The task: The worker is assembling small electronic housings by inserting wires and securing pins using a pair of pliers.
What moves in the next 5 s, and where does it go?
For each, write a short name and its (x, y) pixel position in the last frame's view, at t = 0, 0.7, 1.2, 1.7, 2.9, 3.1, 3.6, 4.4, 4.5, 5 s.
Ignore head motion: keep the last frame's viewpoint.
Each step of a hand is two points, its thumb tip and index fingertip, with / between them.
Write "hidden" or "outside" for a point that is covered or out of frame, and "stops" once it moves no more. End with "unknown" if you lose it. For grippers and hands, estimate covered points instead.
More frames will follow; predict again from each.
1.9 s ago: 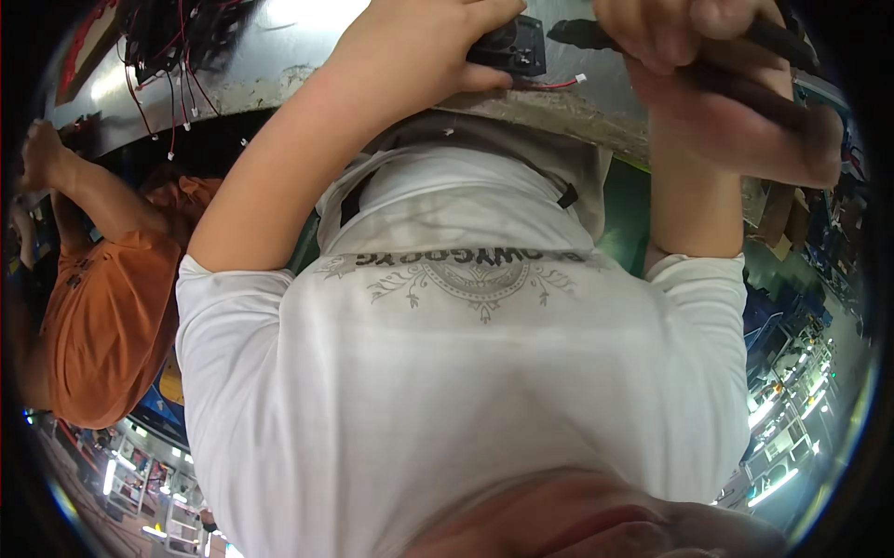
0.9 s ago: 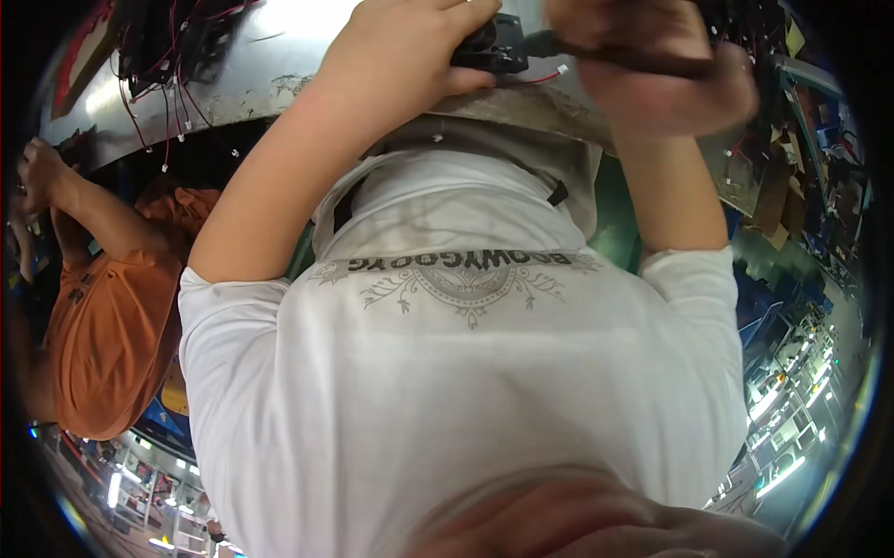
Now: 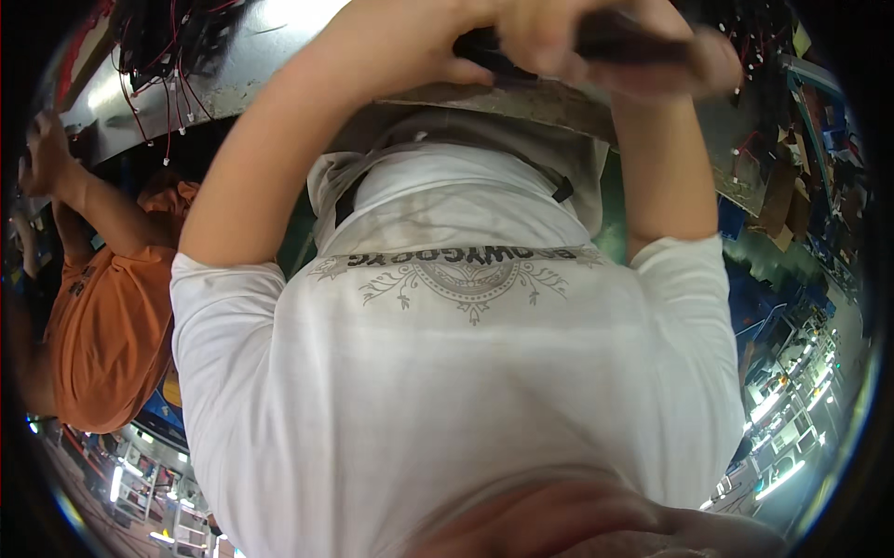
dark-handled pliers: (594, 42) (603, 62) (632, 77) (589, 92) (607, 61) (678, 82) (617, 28) stops
black fan housing with red wire: (489, 50) (500, 44) (503, 54) (497, 45) (493, 50) (457, 31) outside stops
black fan housing with red wire: hidden hidden hidden hidden hidden hidden hidden (655, 20) (582, 63) (406, 15)
left hand: (494, 74)/(511, 21) (488, 65)/(505, 5) (484, 85)/(517, 30) (483, 81)/(508, 13) (491, 94)/(491, 19) (447, 59)/outside outside (551, 64)/outside (540, 73)/(648, 13) (408, 56)/outside
right hand: (766, 82)/(537, 13) (737, 148)/(581, 12) (807, 207)/outside (715, 234)/(646, 105) (745, 77)/(669, 27) (763, 189)/(746, 69) (691, 62)/(704, 33) (638, 45)/outside (560, 69)/(581, 13) (693, 90)/(699, 86)

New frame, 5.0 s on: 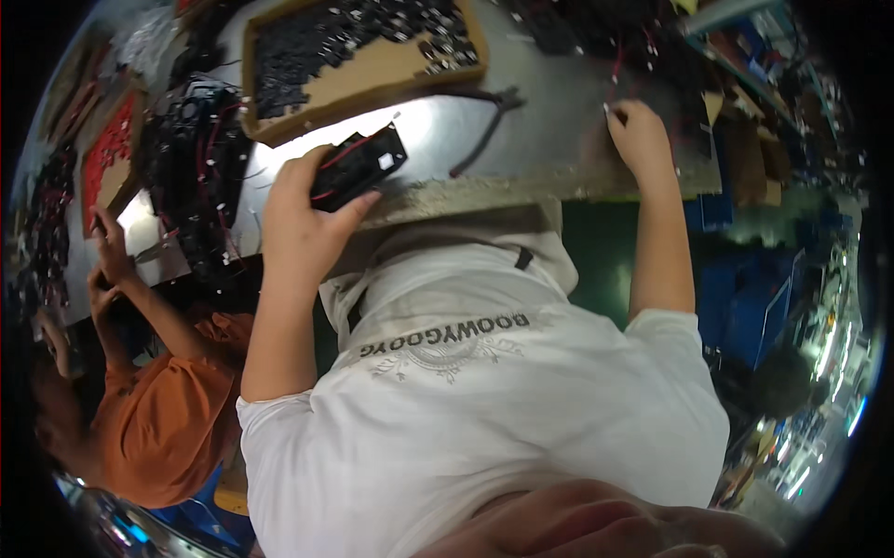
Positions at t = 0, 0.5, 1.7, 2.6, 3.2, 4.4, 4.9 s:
black fan housing with red wire: (356, 167) (379, 151) (404, 156) (399, 160) (394, 160) (386, 158) (398, 156)
left hand: (367, 198)/(326, 149) (391, 185)/(350, 114) (414, 191)/(430, 137) (408, 201)/(371, 134) (402, 186)/(390, 126) (393, 186)/(373, 131) (408, 188)/(390, 130)
right hand: (607, 117)/(613, 109) outside (407, 28)/(414, 17) (442, 171)/(464, 147) (432, 165)/(424, 148) (413, 81)/(420, 70) (433, 160)/(430, 141)

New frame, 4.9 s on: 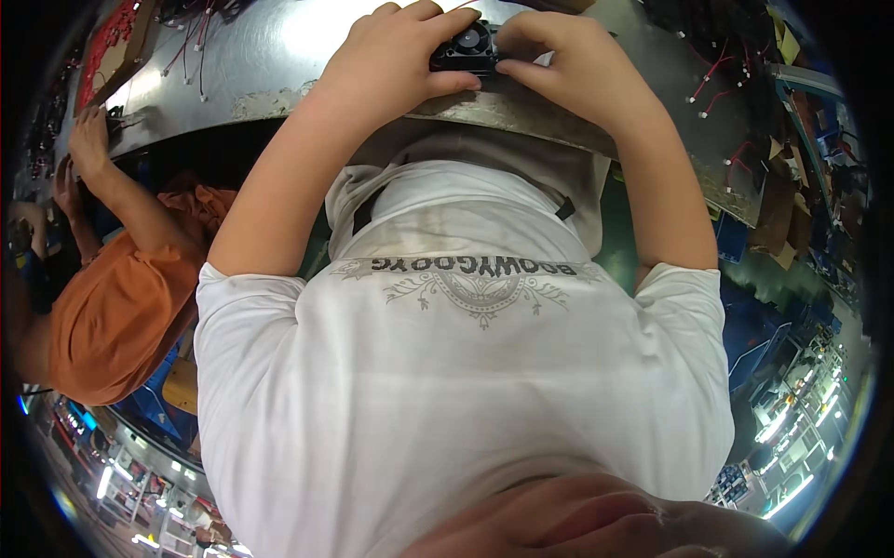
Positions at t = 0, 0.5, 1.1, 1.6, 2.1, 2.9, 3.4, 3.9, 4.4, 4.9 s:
dark-handled pliers: hidden hidden (650, 43) (637, 42) (625, 43) (587, 58) (578, 65) (519, 43) (571, 62) (588, 78)
black fan housing with red wire: (467, 47) (467, 47) (495, 56) (495, 58) (497, 58) (491, 59) (495, 59) (495, 75) (491, 61) (487, 65)
left hand: (466, 84)/(467, 19) (455, 77)/(464, 12) (476, 87)/(481, 25) (481, 89)/(486, 26) (481, 87)/(483, 31) (479, 91)/(479, 30) (481, 90)/(483, 28) (484, 91)/(497, 42) (471, 91)/(482, 29) (474, 93)/(485, 40)
right hand: (506, 64)/(508, 45) (520, 72)/(520, 24) (715, 25)/outside (776, 75)/(661, 20) (740, 31)/outside (741, 74)/outside (729, 112)/outside outside/(473, 45) (717, 112)/outside (694, 125)/(539, 50)

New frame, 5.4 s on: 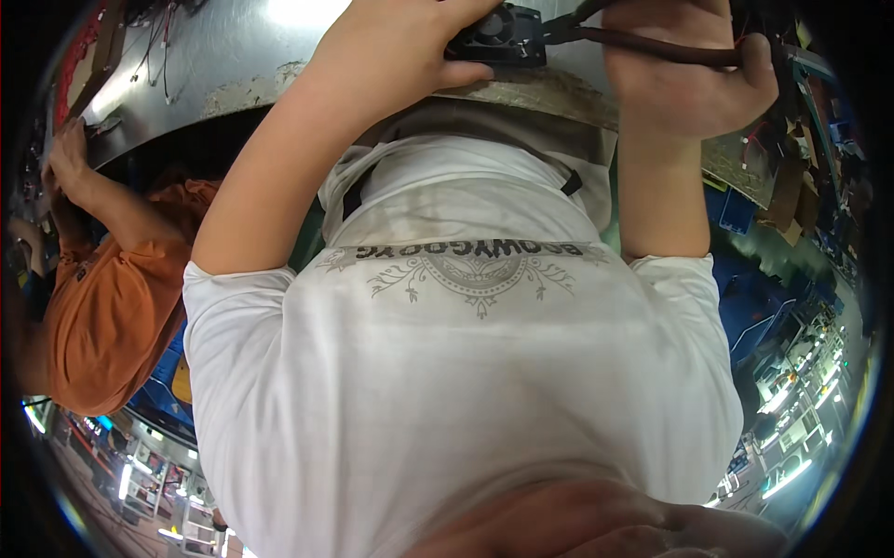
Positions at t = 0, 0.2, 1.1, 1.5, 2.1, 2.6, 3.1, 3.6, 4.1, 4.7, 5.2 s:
dark-handled pliers: (622, 31) (606, 30) (605, 82) (623, 46) (635, 28) stops
black fan housing with red wire: hidden hidden hidden hidden hidden (440, 18) outside (480, 17) (459, 18) (509, 20) (477, 29)
left hand: (476, 75)/(485, 5) (475, 72)/(483, 1) (481, 78)/(490, 6) (479, 82)/(487, 9) outside outside (431, 35)/outside (481, 71)/outside (451, 57)/outside (497, 56)/outside (470, 65)/outside
right hand: (804, 70)/outside (769, 47)/outside (755, 184)/(693, 63) (775, 105)/(728, 22) unknown

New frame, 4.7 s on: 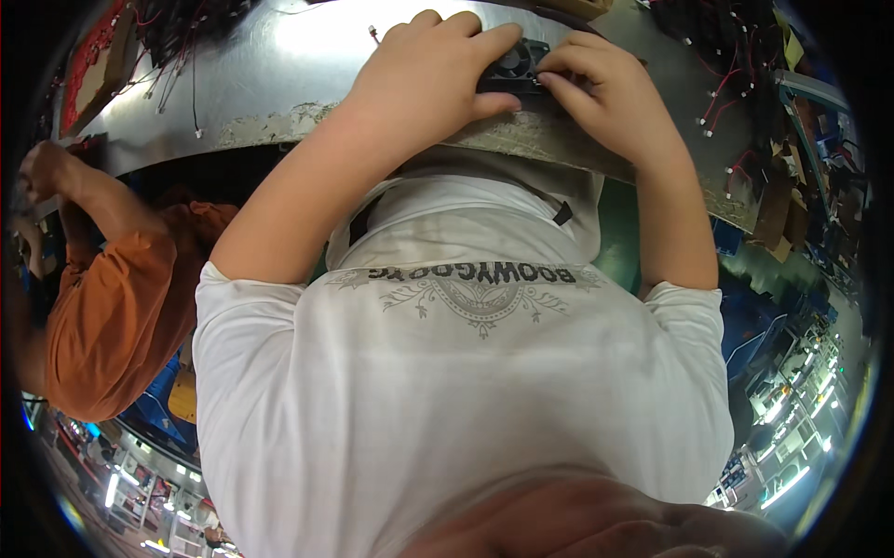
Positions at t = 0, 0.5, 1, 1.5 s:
black fan housing with red wire: (511, 67) (482, 76) (476, 80) (485, 67)
left hand: (499, 102)/(512, 31) (474, 111)/(483, 41) (467, 120)/(467, 58) (476, 107)/(478, 46)
right hand: (546, 80)/(541, 71) outside (514, 34)/(511, 22) (527, 89)/(523, 78)

